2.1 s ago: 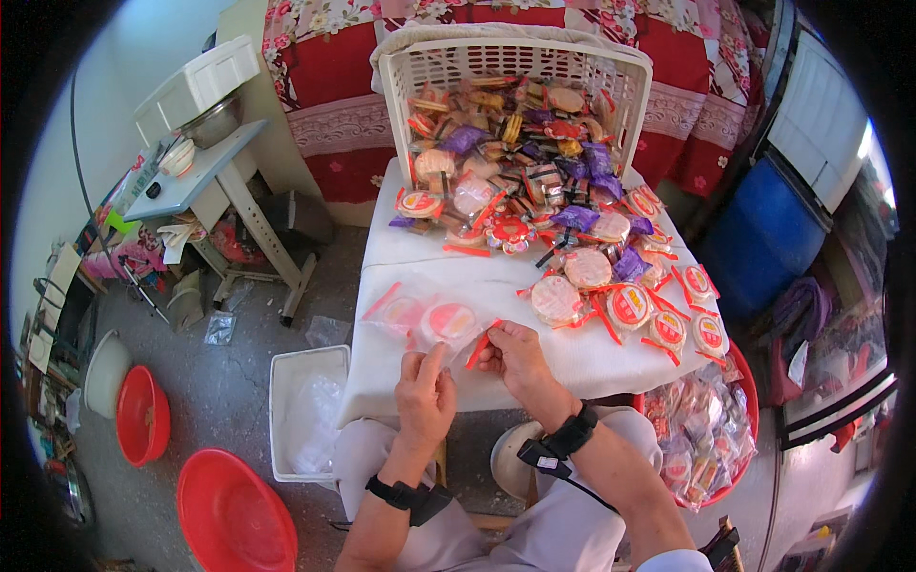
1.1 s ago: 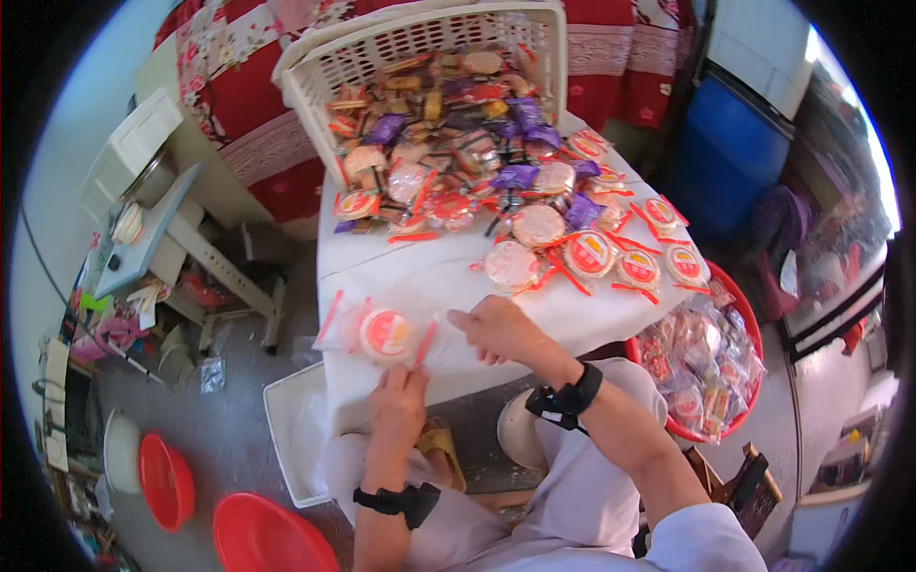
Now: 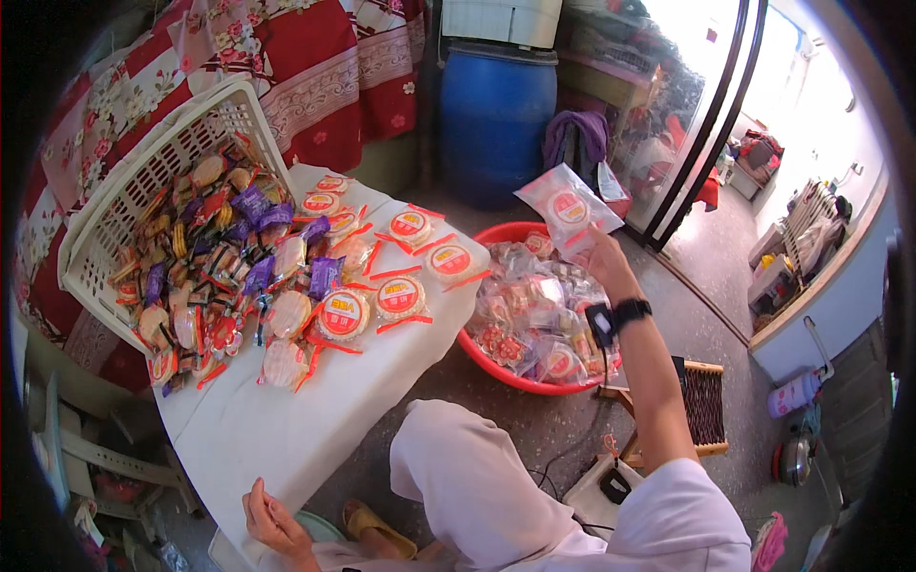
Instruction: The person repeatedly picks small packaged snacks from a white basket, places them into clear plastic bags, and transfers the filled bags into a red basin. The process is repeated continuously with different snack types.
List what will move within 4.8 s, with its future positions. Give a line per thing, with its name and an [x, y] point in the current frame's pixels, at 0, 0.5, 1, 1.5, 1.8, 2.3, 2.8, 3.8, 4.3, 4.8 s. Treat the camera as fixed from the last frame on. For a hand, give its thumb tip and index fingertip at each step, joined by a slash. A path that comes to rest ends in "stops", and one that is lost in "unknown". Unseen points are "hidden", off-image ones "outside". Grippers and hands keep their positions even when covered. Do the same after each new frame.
clear plastic bag: [568, 209] [544, 253] stops
clear plastic bag: hidden hidden hidden [285, 564] [286, 570] [220, 523] [234, 448] [230, 443] [232, 444] [241, 442]
left hand: [268, 500]/[258, 479] [267, 491]/[261, 475] outside outside outside [229, 548]/[223, 540] [284, 460]/[273, 464] [251, 467]/[256, 472] [280, 474]/[262, 459] [282, 471]/[276, 465]
right hand: [587, 233]/[575, 230] [539, 316]/[533, 322] [243, 447]/[244, 452] [278, 449]/[282, 453] [275, 456]/[280, 460] [252, 478]/[262, 487] [259, 437]/[274, 447] [275, 441]/[284, 443] [261, 407]/[275, 411] [266, 288]/[257, 261]

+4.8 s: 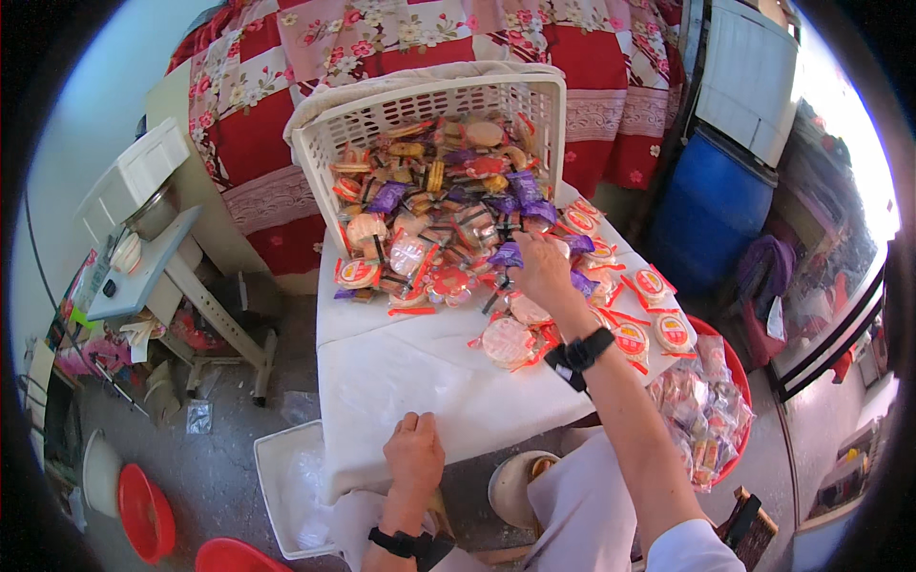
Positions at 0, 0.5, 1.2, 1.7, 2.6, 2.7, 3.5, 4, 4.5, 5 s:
purple snack packet: [507, 255] [493, 266] [443, 390] [414, 392] [388, 380] [386, 379] [380, 377] [378, 377] [377, 378] [368, 382]
purple snack packet: [582, 283] [582, 283] [582, 283] [582, 283] [582, 283] [582, 283] [574, 289] [579, 275] [462, 407] [437, 392]
left hand: [433, 429]/[431, 421] [434, 425]/[432, 422] [445, 423]/[444, 406] [440, 420]/[439, 403] [445, 424]/[449, 409] [445, 424]/[449, 410] [437, 428]/[438, 413] [440, 427]/[440, 416] [430, 418]/[430, 410] [426, 415]/[425, 401]
right hand: [512, 267]/[515, 240] [514, 260]/[516, 272] [467, 383]/[468, 393] [457, 384]/[448, 384] [443, 363]/[422, 375] [442, 359]/[419, 372] [581, 283]/[600, 287] [576, 272]/[591, 264] [497, 403]/[494, 397] [465, 411]/[465, 411]

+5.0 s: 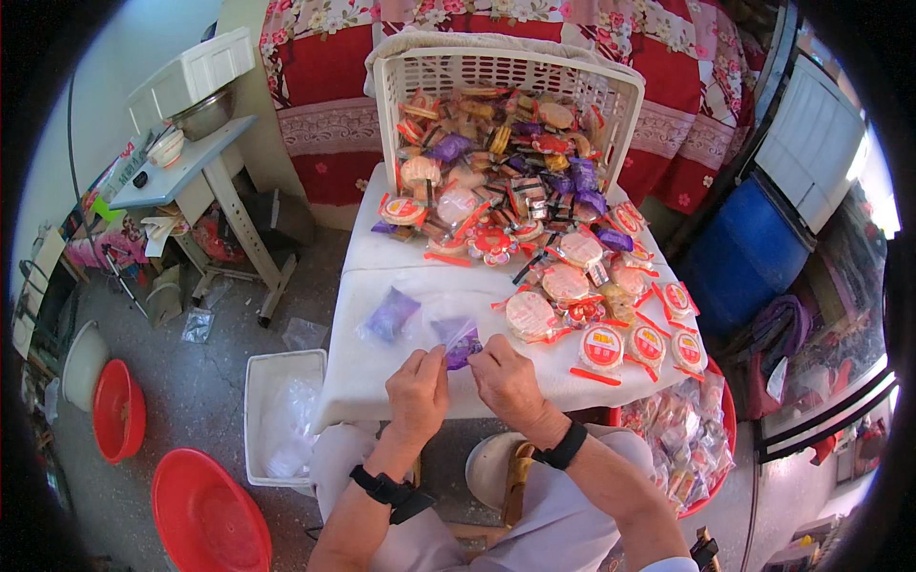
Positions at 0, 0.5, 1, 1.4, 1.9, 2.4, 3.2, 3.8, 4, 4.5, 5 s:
clear plastic bag: [415, 320] [409, 323] [412, 324] [414, 326] [411, 326] [403, 331] stops
purple snack packet: [458, 340] [425, 332] [443, 340] [440, 331] [437, 327] [421, 333] [406, 332] stops
purple snack packet: [614, 239] [614, 239] [614, 239] [614, 239] [614, 239] [614, 239] [614, 239] [638, 233] [589, 280] [478, 369] [499, 360]
left hand: [439, 363]/[442, 348] [432, 365]/[434, 348] [434, 366]/[439, 349] [436, 374]/[441, 350] [429, 367]/[436, 347] [421, 363]/[428, 342] [435, 379]/[428, 352] [427, 372]/[426, 354] [425, 373]/[425, 357] [431, 371]/[432, 368] [430, 370]/[428, 368]
right hand: [478, 369]/[478, 368] [456, 370]/[448, 357] [440, 359]/[443, 382] [465, 343]/[455, 344] [445, 341]/[440, 341] [425, 348]/[418, 353] [634, 236]/[650, 252] [658, 242]/[655, 248] [621, 281]/[617, 285] [492, 348]/[507, 334] [501, 362]/[507, 354]

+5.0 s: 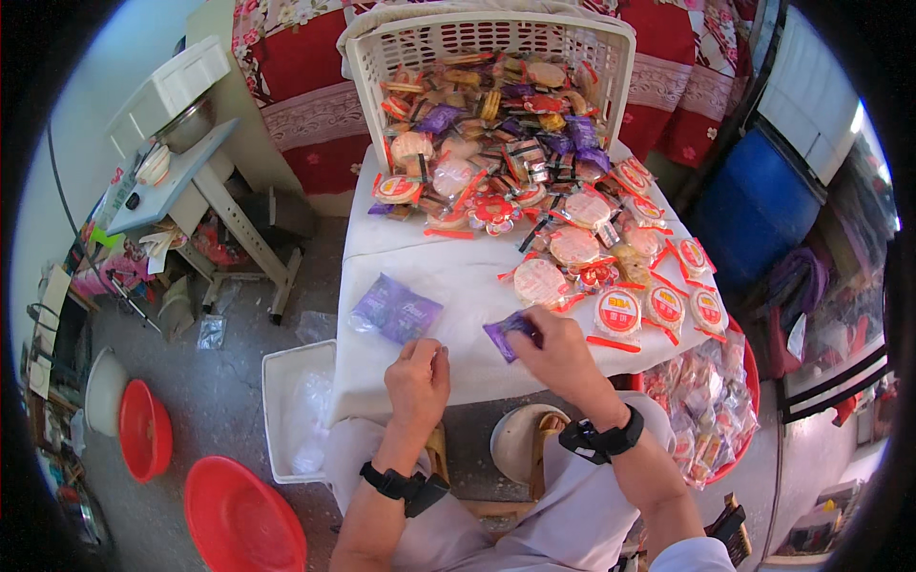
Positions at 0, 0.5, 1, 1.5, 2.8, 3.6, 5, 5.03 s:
clear plastic bag: [405, 313] [410, 316] [420, 314] [420, 319] [564, 338] [741, 405] hidden hidden
purple snack packet: [381, 302] [383, 303] [384, 307] [385, 309] [497, 308] hidden hidden hidden
purple snack packet: [412, 317] [415, 317] [415, 318] [418, 322] [500, 327] hidden hidden hidden
purple snack packet: [511, 335] [484, 344] [450, 316] [453, 323] [502, 346] hidden hidden hidden
left hand: [441, 351]/[439, 349] [446, 349]/[444, 350] [450, 354]/[453, 343] [462, 369]/[458, 350] [427, 367]/[429, 340] [447, 358]/[454, 342] [310, 441]/[307, 448] [304, 439]/[304, 446]
right hand: [513, 336]/[519, 327] [501, 328]/[500, 342] [467, 332]/[460, 335] [498, 299]/[506, 292] [520, 320]/[505, 323] [696, 423]/[690, 423] [481, 344]/[478, 350] [480, 345]/[477, 350]

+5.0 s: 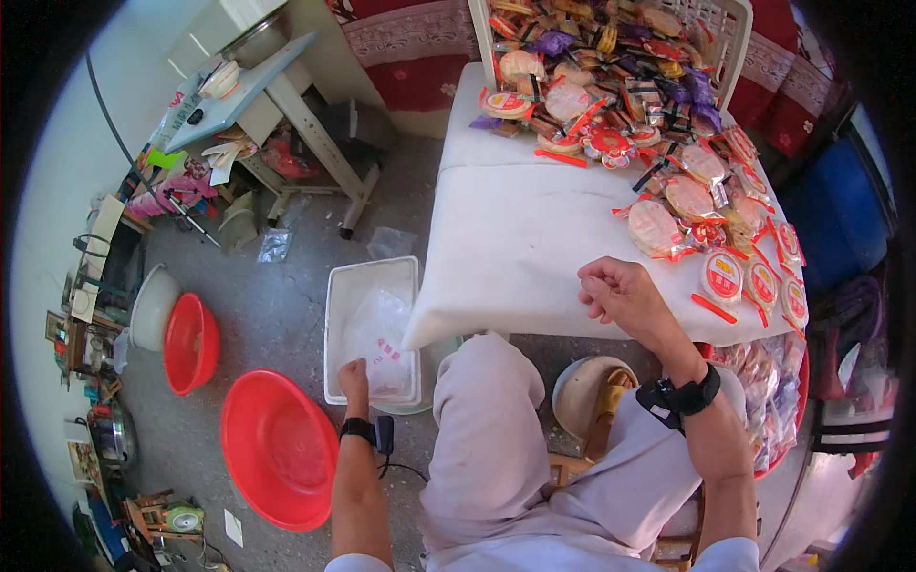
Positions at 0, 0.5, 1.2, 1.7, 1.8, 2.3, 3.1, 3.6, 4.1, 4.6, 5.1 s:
clear plastic bag: [378, 340] [378, 273] [541, 257] [523, 250] [523, 249] [530, 248] [518, 241] [525, 237] [521, 237] [546, 230] [550, 232]
round rice cracker packet: [653, 227] [653, 227] [653, 227] [653, 227] [653, 227] [653, 227] [653, 227] [650, 219] [602, 280] [597, 286] [555, 252]
left hand: [362, 359]/[361, 367] [414, 305]/[417, 293] [599, 308]/[572, 294] [559, 287]/[549, 293] [561, 287]/[547, 295] [560, 276]/[530, 291] [545, 295]/[543, 276] [541, 283]/[539, 278] [541, 279]/[540, 272] [560, 279]/[564, 271] [571, 284]/[583, 263]
right hand: [586, 280]/[581, 286] [598, 249]/[562, 276] [623, 226]/[570, 248] [572, 260]/[569, 263] [569, 264]/[569, 272] [580, 265]/[582, 279] [591, 251]/[598, 250] [631, 242]/[647, 214] [615, 259]/[610, 265] [610, 262]/[607, 265] [590, 259]/[585, 252]

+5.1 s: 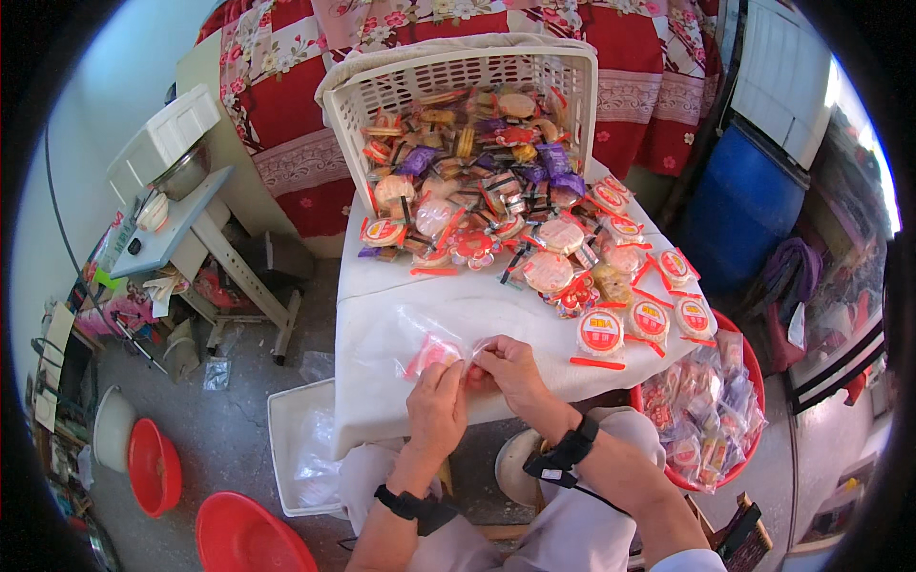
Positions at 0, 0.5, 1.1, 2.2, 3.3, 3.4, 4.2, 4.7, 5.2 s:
clear plastic bag: [426, 343] [416, 342] [418, 344] [409, 342] [396, 351] [397, 352] [390, 362] [412, 355] [567, 350]
round rice cracker packet: [437, 357] [397, 334] [394, 332] [394, 332] [372, 347] [373, 348] [372, 354] [404, 350] [562, 333]
round rice cracker packet: [547, 272] [547, 272] [544, 273] [478, 386] [420, 360] [420, 360] [390, 365] [409, 358] [551, 351]
left hand: [455, 381]/[460, 362] [448, 385]/[453, 366] [448, 392]/[446, 376] [433, 375]/[432, 367] [438, 381]/[438, 370] [437, 381]/[437, 370] [451, 410]/[435, 377] [420, 391]/[424, 375] [457, 403]/[453, 372]
right hand: [473, 354]/[469, 348] [472, 324]/[429, 345] [551, 289]/[556, 262] [488, 366]/[496, 379] [451, 356]/[450, 357] [450, 358]/[449, 359] [440, 345]/[452, 330] [444, 343]/[456, 359] [592, 382]/[572, 357]

